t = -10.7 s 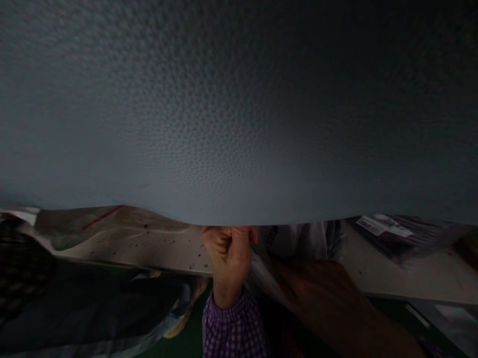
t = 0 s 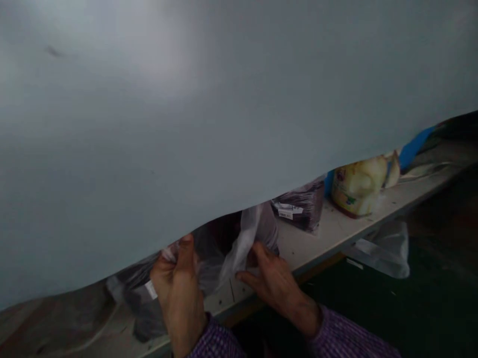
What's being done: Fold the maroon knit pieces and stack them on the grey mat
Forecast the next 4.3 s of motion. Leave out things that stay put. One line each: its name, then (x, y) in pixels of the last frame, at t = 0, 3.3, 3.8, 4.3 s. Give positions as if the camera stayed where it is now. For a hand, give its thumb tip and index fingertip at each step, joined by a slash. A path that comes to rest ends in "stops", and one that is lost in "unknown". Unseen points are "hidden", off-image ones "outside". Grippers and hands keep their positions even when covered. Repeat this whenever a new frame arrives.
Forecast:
translucent plastic bag of maroon knit pieces: (232, 244) (256, 249) (254, 260) (250, 277)
left hand: (192, 235)/(191, 234) (349, 323)/(358, 314) unknown

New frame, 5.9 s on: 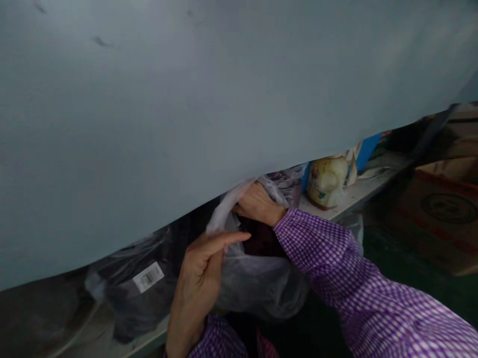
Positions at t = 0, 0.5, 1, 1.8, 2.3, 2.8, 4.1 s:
translucent plastic bag of maroon knit pieces: (258, 257) (268, 264) (268, 266) (275, 266) (277, 283) (272, 286) (261, 284)
white paper note with black handwriting: hidden hidden hidden (290, 226) (241, 224) (242, 231) (237, 214)
left hand: (221, 239)/(243, 230) (219, 231)/(221, 214) (217, 230)/(222, 211) (242, 219)/(230, 205) (237, 216)/(234, 205) (217, 215)/(231, 216) (213, 225)/(227, 209)

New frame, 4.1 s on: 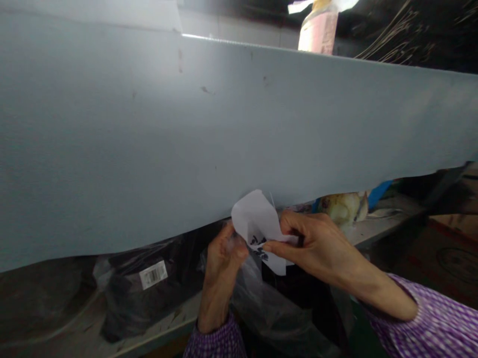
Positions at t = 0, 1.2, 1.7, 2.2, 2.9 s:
translucent plastic bag of maroon knit pieces: (282, 298) (290, 300) (284, 291) (282, 279) (278, 278)
white paper note with black handwriting: (261, 229) (271, 240) (259, 237) hidden hidden
left hand: (245, 235)/(251, 222) (250, 235)/(246, 219) (250, 239)/(245, 223) (238, 232)/(232, 225) (233, 232)/(225, 227)
right hand: (267, 239)/(286, 243) (283, 218)/(284, 223) (269, 253)/(265, 265) (296, 258)/(274, 255) (306, 293)/(303, 270)

